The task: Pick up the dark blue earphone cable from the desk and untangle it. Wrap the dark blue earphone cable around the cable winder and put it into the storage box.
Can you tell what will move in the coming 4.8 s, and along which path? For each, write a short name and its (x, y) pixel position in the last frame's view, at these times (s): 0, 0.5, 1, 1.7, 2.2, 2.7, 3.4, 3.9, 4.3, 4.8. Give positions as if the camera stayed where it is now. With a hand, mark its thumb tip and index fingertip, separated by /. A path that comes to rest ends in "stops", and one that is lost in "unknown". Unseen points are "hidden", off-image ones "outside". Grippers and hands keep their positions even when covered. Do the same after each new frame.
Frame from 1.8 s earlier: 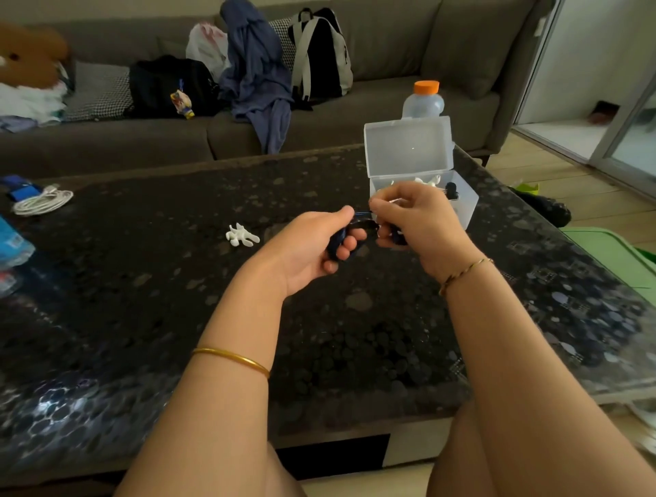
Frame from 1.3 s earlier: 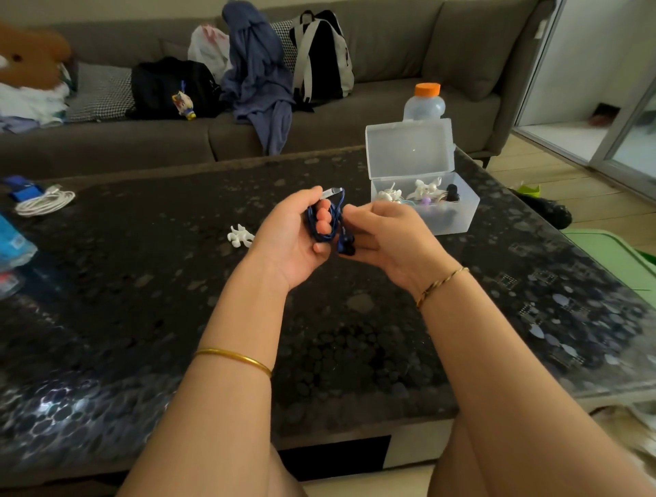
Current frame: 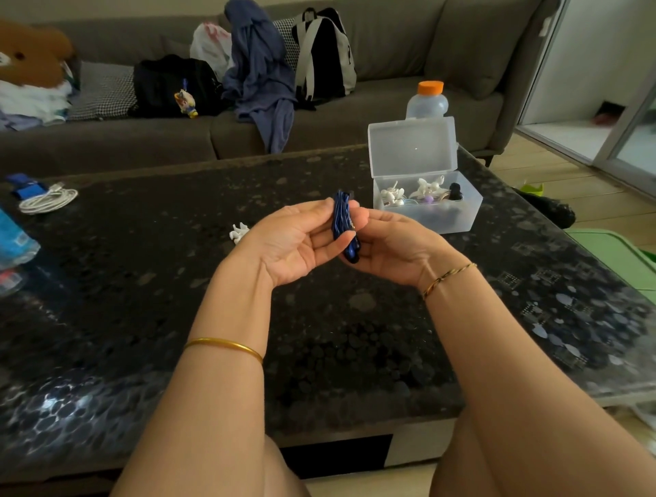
dark blue earphone cable: (344, 224) (338, 221) (336, 206) (327, 231) (328, 228) (329, 246) (343, 227) (381, 209) (382, 199) (364, 217)
white cable winder: (239, 233) (239, 233) (239, 233) (239, 233) (239, 233) (270, 234) (307, 235) (353, 215) (350, 214) (343, 224)
left hand: (336, 202)/(359, 203) (332, 191)/(350, 204) (307, 180)/(321, 195) (321, 209)/(328, 226) (313, 213)/(318, 213) (250, 232)/(241, 224) (309, 243)/(315, 236) (360, 214)/(361, 212) (351, 210)/(348, 201) (358, 216)/(363, 207)
right hand: (341, 214)/(327, 216) (334, 217)/(329, 219) (331, 205)/(323, 207) (328, 227)/(313, 227) (332, 223)/(317, 233) (337, 235)/(332, 248) (351, 217)/(339, 228) (380, 207)/(372, 204) (384, 194)/(373, 192) (369, 203)/(355, 211)

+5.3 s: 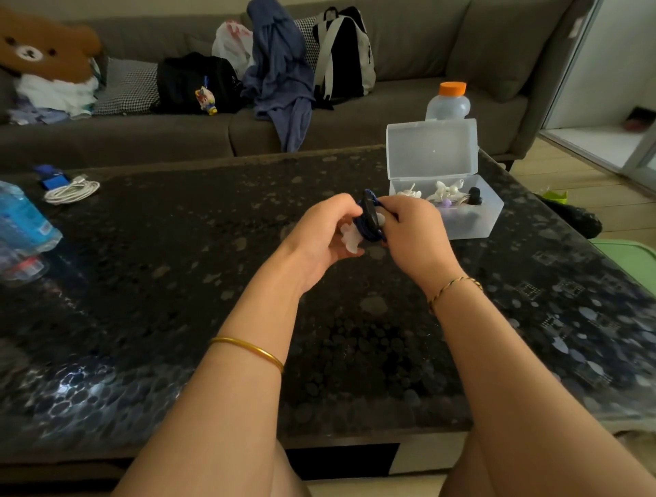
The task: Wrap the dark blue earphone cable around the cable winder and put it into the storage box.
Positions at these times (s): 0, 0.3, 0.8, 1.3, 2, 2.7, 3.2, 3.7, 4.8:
dark blue earphone cable: (369, 218) (364, 225) (367, 226) (360, 222) (349, 223) (324, 211) (349, 200) stops
white cable winder: (353, 235) (352, 241) (365, 219) (350, 209) (339, 222) (312, 207) (342, 193) (350, 188) (356, 191)
left hand: (364, 214)/(373, 213) (368, 217)/(376, 219) (349, 221)/(359, 190) (354, 209)/(348, 177) (345, 196)/(345, 196) (301, 186)/(298, 188) (337, 184)/(327, 175) (340, 195)/(344, 192) (351, 202)/(349, 190)
right hand: (378, 205)/(365, 202) (373, 200)/(360, 196) (372, 207)/(377, 210) (372, 213)/(359, 211) (365, 219)/(357, 215) (339, 222)/(331, 206) (363, 197)/(362, 183) (375, 192)/(370, 183) (357, 205)/(358, 188)

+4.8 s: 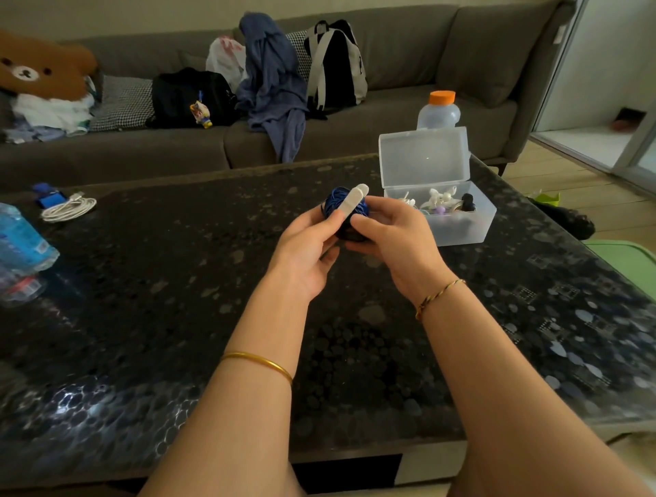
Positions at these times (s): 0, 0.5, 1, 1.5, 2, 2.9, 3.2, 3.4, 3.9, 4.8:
dark blue earphone cable: (344, 210) (369, 223) (375, 232) (375, 225) (378, 227) (416, 234) (447, 196) (447, 180) (430, 207) (428, 208)
white cable winder: (350, 204) (363, 224) (372, 224) (371, 215) (371, 219) (408, 219) (441, 182) (445, 165) (428, 190) (432, 192)
left hand: (345, 214)/(343, 202) (350, 206)/(366, 209) (371, 246)/(356, 201) (374, 232)/(377, 216) (370, 238)/(369, 217) (393, 247)/(415, 228) (429, 200)/(423, 189) (436, 176)/(430, 164) (419, 188)/(413, 188) (377, 119)/(385, 135)
right hand: (351, 217)/(352, 199) (368, 234)/(363, 201) (401, 248)/(386, 225) (382, 251)/(367, 245) (393, 234)/(390, 226) (425, 223)/(413, 203) (461, 187)/(455, 174) (460, 172)/(457, 158) (437, 183)/(436, 177) (513, 156)/(511, 152)

